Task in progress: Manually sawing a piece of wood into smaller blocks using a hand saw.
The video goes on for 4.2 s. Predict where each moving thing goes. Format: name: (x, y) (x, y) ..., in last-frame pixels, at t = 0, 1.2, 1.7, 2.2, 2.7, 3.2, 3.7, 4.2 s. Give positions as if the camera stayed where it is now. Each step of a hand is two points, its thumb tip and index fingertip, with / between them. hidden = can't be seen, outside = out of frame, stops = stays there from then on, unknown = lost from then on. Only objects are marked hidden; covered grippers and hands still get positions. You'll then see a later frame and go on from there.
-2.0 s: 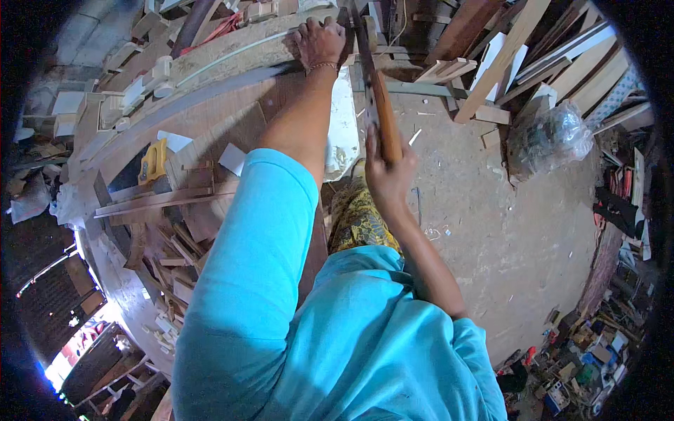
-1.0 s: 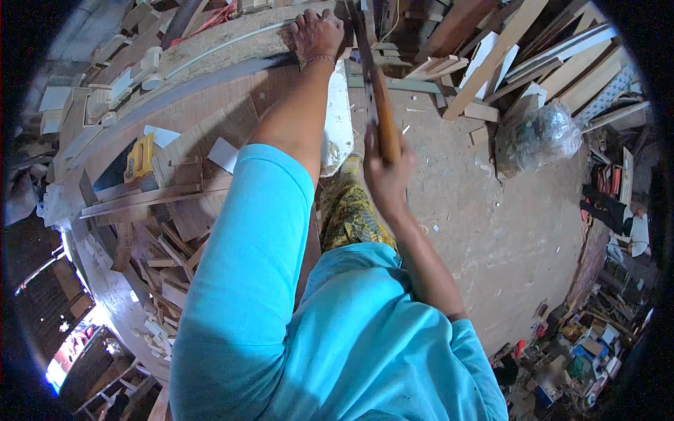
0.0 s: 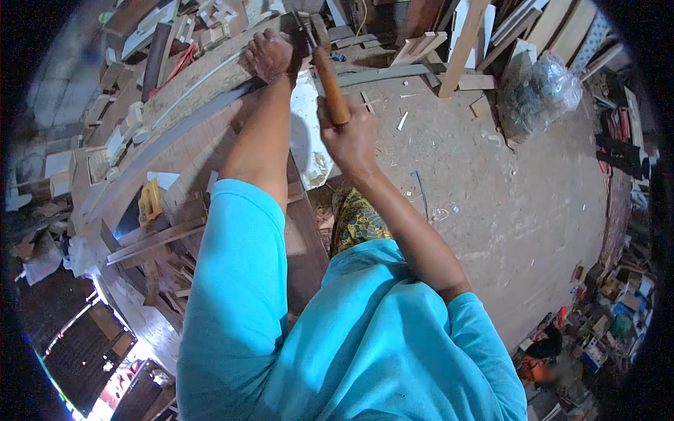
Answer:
hand saw with wooden handle: (320, 58) (321, 87) (316, 60) (311, 69) (320, 51) (319, 55) (308, 47) (311, 44)
right hand: (319, 118)/(329, 116) (330, 138)/(341, 139) (320, 116)/(332, 114) (318, 131)/(330, 133) (329, 109)/(339, 109) (326, 104)/(339, 111) (300, 88)/(324, 100) (297, 86)/(319, 99)

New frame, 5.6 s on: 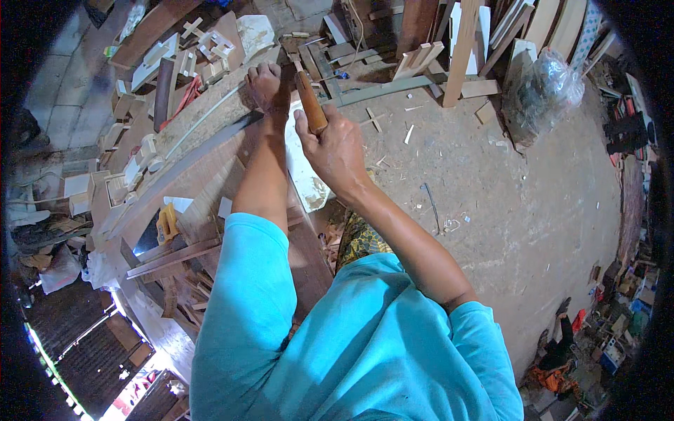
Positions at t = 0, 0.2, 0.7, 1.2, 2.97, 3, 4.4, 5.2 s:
hand saw with wooden handle: (301, 79) (296, 82) (302, 86) (309, 94) (317, 112) (312, 104) (315, 116) (310, 89)
right hand: (295, 118)/(315, 128) (293, 121)/(314, 130) (310, 127)/(325, 137) (318, 149)/(330, 142) (324, 154)/(337, 157) (325, 149)/(338, 153) (333, 162)/(344, 160) (319, 123)/(337, 126)

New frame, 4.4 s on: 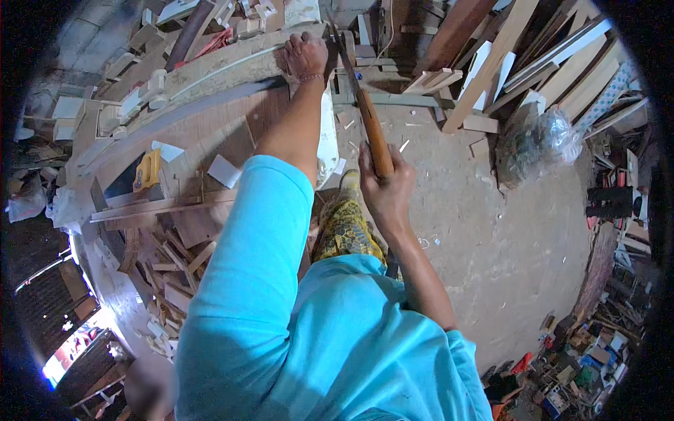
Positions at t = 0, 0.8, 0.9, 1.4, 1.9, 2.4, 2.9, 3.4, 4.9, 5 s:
hand saw with wooden handle: (361, 96) (363, 70) (357, 68) (360, 83) (368, 79) (368, 88) (374, 104) (370, 81) (364, 77) (364, 70)
right hand: (364, 143)/(373, 146) (362, 103)/(373, 113) (360, 111)/(369, 118) (353, 141)/(364, 140) (366, 126)/(377, 133) (370, 137)/(375, 142) (368, 148)/(374, 155) (367, 130)/(375, 137) (362, 121)/(369, 129) (362, 105)/(369, 115)

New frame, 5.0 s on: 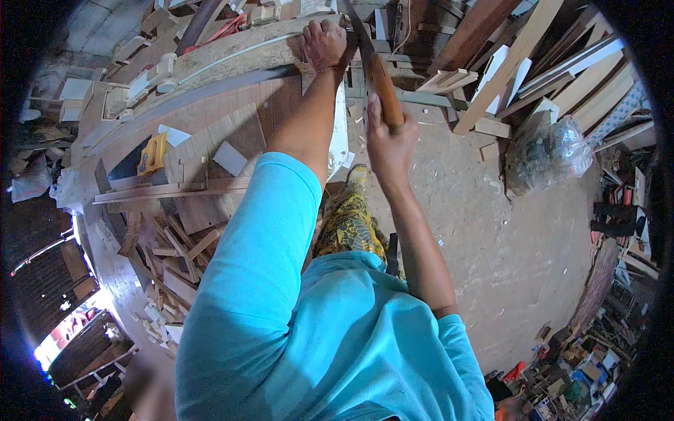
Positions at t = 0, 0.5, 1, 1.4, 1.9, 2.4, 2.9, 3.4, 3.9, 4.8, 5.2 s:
hand saw with wooden handle: (375, 64) (390, 49) (380, 68) (378, 62) (381, 72) (376, 91) (387, 78) (385, 83) (381, 85) stops
left hand: (340, 28)/(327, 27) (354, 30)/(331, 29) (342, 28)/(329, 27) stops
right hand: (371, 100)/(378, 110) (395, 36)/(398, 57) (377, 112)/(381, 116) (380, 104)/(386, 107) (390, 114)/(386, 123) (366, 137)/(368, 143) (392, 129)/(396, 134) (390, 135)/(395, 137) (385, 138)/(390, 143) stops

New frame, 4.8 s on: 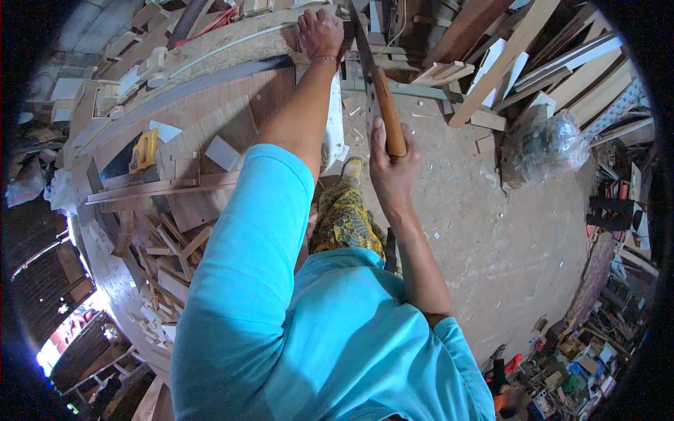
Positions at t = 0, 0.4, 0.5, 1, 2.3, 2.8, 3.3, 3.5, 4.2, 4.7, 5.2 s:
hand saw with wooden handle: (376, 74) (372, 74) (377, 69) (377, 66) (386, 62) (372, 58) (375, 56) (379, 58) (387, 83) (377, 61) (377, 63)
right hand: (375, 126)/(379, 135) (378, 124)/(382, 135) (378, 113)/(383, 127) (375, 115)/(380, 124) (390, 99)/(388, 110) (378, 111)/(389, 109) (374, 128)/(385, 119) (379, 128)/(388, 121) (385, 144)/(394, 141) (383, 129)/(385, 118) (378, 122)/(384, 121)

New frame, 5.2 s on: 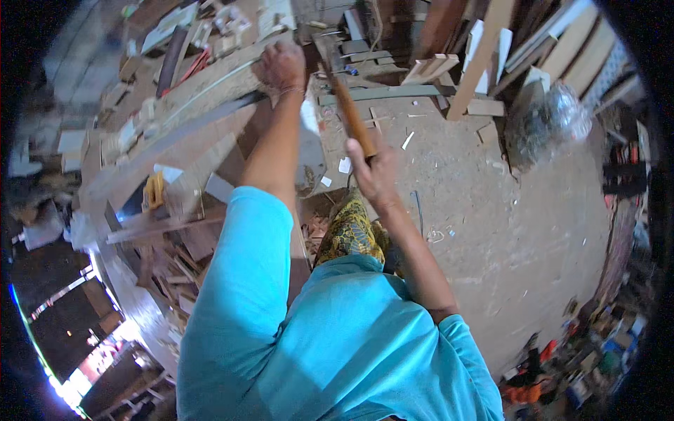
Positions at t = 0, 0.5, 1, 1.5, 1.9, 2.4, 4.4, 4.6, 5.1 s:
hand saw with wooden handle: (336, 82) (329, 84) (327, 86) (332, 94) (339, 112) (334, 100) (334, 113) (323, 89) (338, 81)
left hand: (290, 46)/(277, 48) (282, 49)/(271, 49) (278, 47)/(271, 53) (277, 40)/(274, 55) (276, 43)/(273, 55) (279, 44)/(272, 52) (275, 46)/(272, 52) (279, 44)/(276, 52) (288, 41)/(283, 51)
right hand: (345, 141)/(355, 138) (338, 136)/(341, 140) (339, 135)/(342, 137) (342, 142)/(348, 154) (349, 163)/(354, 174) (344, 149)/(349, 162) (337, 158)/(343, 162) (332, 136)/(339, 135) (340, 128)/(348, 141)

